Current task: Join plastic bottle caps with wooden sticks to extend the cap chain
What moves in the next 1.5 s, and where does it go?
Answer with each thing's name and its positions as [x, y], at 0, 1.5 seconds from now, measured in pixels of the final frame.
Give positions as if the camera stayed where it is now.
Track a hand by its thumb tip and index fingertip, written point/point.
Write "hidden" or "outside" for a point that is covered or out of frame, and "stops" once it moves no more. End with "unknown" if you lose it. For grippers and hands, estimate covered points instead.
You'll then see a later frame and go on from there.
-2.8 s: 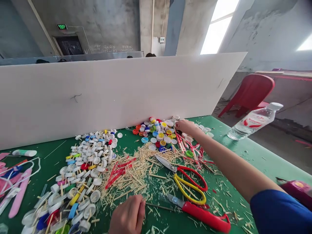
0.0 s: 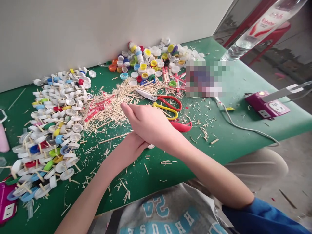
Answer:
right hand: [121, 105]/[131, 123] [126, 118]/[134, 125]

